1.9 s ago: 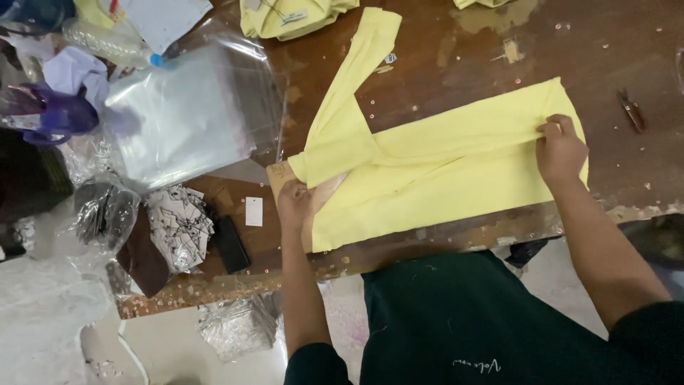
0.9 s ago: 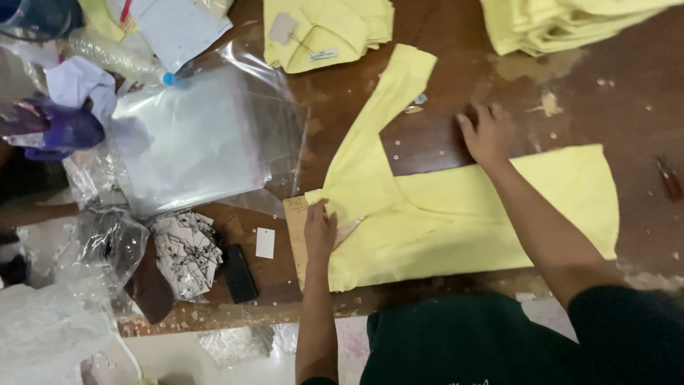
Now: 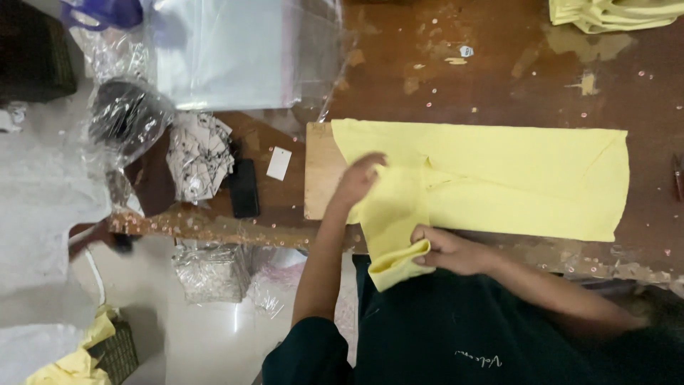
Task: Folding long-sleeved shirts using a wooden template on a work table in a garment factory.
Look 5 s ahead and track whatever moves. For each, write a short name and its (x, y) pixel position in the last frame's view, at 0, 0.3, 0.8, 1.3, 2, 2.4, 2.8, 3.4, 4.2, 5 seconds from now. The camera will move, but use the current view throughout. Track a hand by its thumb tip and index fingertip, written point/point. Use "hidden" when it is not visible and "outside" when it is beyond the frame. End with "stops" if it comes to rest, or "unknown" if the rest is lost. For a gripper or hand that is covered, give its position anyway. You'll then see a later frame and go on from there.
yellow long-sleeved shirt: (470, 182) (465, 194) (467, 197) (465, 182) (473, 182) (463, 178) (448, 178) (449, 178) (386, 177) (356, 183)
left hand: (373, 174)/(384, 166) (362, 201)/(368, 204) (360, 203)/(353, 186) (415, 210)/(413, 187) (530, 235)/(520, 207) (595, 245)/(602, 221) (517, 243)/(504, 237) (574, 213)/(555, 191) (368, 223)/(394, 190) (320, 226)/(317, 230)
right hand: (415, 256)/(413, 250) (416, 133)/(422, 119) (413, 178)/(413, 162) (374, 145)/(377, 123) (606, 164)/(625, 140) (596, 145)/(602, 138) (560, 164)/(544, 155) (562, 211)/(547, 189) (383, 189)/(392, 175) (351, 152)/(359, 133)

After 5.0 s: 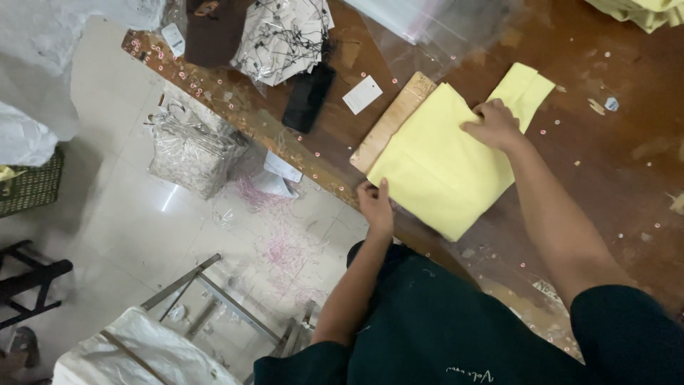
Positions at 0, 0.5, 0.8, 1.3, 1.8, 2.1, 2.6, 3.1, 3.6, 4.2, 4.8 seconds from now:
yellow long-sleeved shirt: (444, 160) (495, 174) (480, 178) (484, 176) (489, 178) (501, 181) (498, 181) (499, 178) (492, 180) (501, 204) (477, 194)
wooden folding template board: (393, 122) (510, 220) (495, 234) (489, 236) (494, 240) (500, 242) (519, 296) (621, 229) (602, 231) stops
left hand: (381, 180)/(371, 182) (415, 237)/(422, 233) (430, 242)/(434, 238) (441, 225)/(432, 219) (431, 215)/(425, 211) (468, 181)/(478, 163) (488, 173)/(504, 160) (494, 244)/(506, 219) (466, 241)/(474, 222) (463, 230)/(429, 215) (429, 205)/(410, 181)
right hand: (461, 128)/(474, 113) (568, 162)/(550, 133) (522, 194)/(519, 188) (536, 203)/(544, 196) (565, 220)/(567, 220) (508, 266)/(501, 261) (550, 354)/(544, 352) (615, 283)/(628, 282) (517, 220)/(524, 197) (515, 248)/(536, 236) (506, 209)/(527, 205)

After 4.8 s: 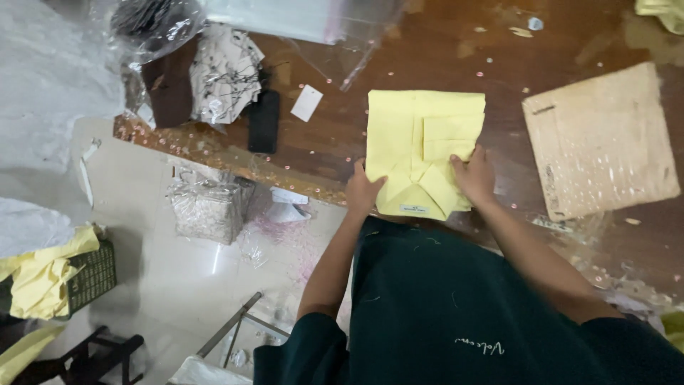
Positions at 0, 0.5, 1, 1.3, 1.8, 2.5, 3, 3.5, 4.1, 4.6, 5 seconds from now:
yellow long-sleeved shirt: (423, 152) (385, 131) (382, 125) (383, 124) (387, 128) (379, 126) (385, 132) stops
white paper tag: hidden hidden hidden hidden hidden (235, 40) (294, 122) (302, 97) stops
hang tag with black string: hidden hidden hidden hidden hidden hidden hidden hidden (229, 31) (311, 100) (380, 159)
left hand: (386, 177)/(363, 161) (344, 151)/(327, 135) (231, 55)/(220, 35) (230, 46)/(215, 22) (243, 47)/(229, 28) (207, 27)/(218, 22) (278, 114)/(280, 111) (279, 97)/(269, 87) (241, 38)/(226, 15) (362, 124)/(368, 122) (377, 143)/(390, 137)
right hand: (450, 156)/(474, 146) (404, 135)/(427, 125) (403, 122)/(422, 116) (402, 120)/(423, 114) (407, 125)/(427, 119) (401, 125)/(427, 117) (413, 151)/(434, 130) (413, 146)/(432, 127) (407, 134)/(421, 128) (398, 151)/(412, 123) (426, 168)/(420, 173)

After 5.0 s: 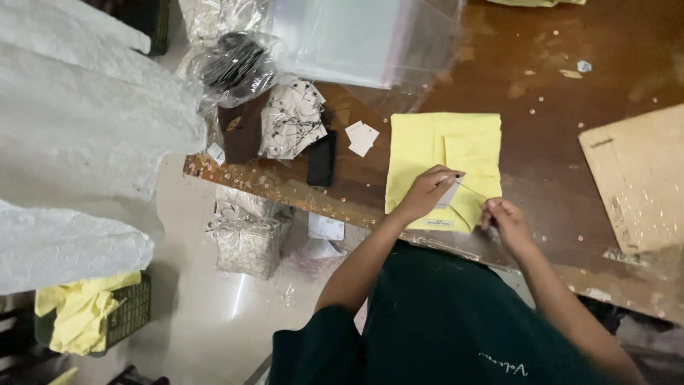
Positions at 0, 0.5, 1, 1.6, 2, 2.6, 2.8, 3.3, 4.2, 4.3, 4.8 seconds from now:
yellow long-sleeved shirt: (445, 169) (444, 167) (452, 155) stops
hang tag with black string: (447, 195) (469, 224) (491, 252) (483, 258) hidden hidden hidden (472, 236) (470, 232) stops
left hand: (450, 179)/(461, 173) (402, 189)/(389, 169) (444, 205)/(447, 192) (465, 210)/(463, 207) (464, 207)/(467, 206) (448, 177)/(449, 178) (444, 178)/(444, 174) (460, 198)/(452, 167) (465, 212)/(475, 186) (467, 211)/(476, 186) (471, 204)/(478, 196)
right hand: (491, 203)/(485, 208) (485, 222)/(480, 228) (491, 212)/(488, 210) (470, 217)/(467, 218) (465, 216)/(465, 213) (459, 241)/(461, 234) (464, 245)/(463, 236) (471, 221)/(473, 218) (471, 207)/(470, 204) stops

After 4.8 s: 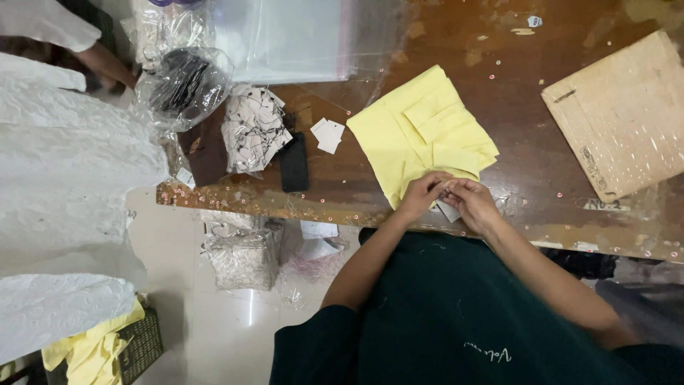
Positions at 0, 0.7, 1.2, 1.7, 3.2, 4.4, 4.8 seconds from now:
yellow long-sleeved shirt: (422, 135) (423, 133) (424, 133) (420, 132) (415, 141) (440, 130) (448, 127)
hang tag with black string: (449, 210) (471, 208) (477, 208) (427, 188) hidden hidden hidden
left hand: (447, 182)/(452, 173) (425, 185)/(425, 175) (426, 185)/(425, 175) (417, 183)/(416, 179) (407, 186)/(383, 189) (418, 159)/(395, 140) (421, 160)/(394, 127)
right hand: (449, 184)/(449, 182) (465, 220)/(474, 214) (484, 211)/(484, 207) (437, 201)/(432, 196) (466, 133)/(483, 120) (481, 141)/(490, 143) (380, 286)/(367, 290)

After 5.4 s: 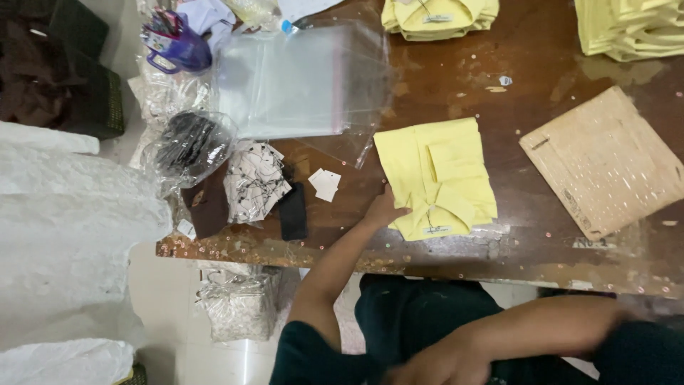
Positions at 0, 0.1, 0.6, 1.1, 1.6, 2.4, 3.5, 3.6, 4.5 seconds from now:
yellow long-sleeved shirt: (435, 178) (436, 178) (431, 176) outside outside outside outside stops
left hand: (416, 209)/(391, 183) (417, 209)/(391, 183) (412, 192)/(385, 179) (405, 20)/(398, 23) outside outside (523, 287)/(541, 265) (535, 295)/(552, 278) (443, 238)/(429, 215)
right hand: outside (452, 358)/(421, 352) (466, 164)/(482, 167) outside outside outside (537, 272)/(537, 255) (544, 293)/(552, 276) (416, 226)/(418, 212)

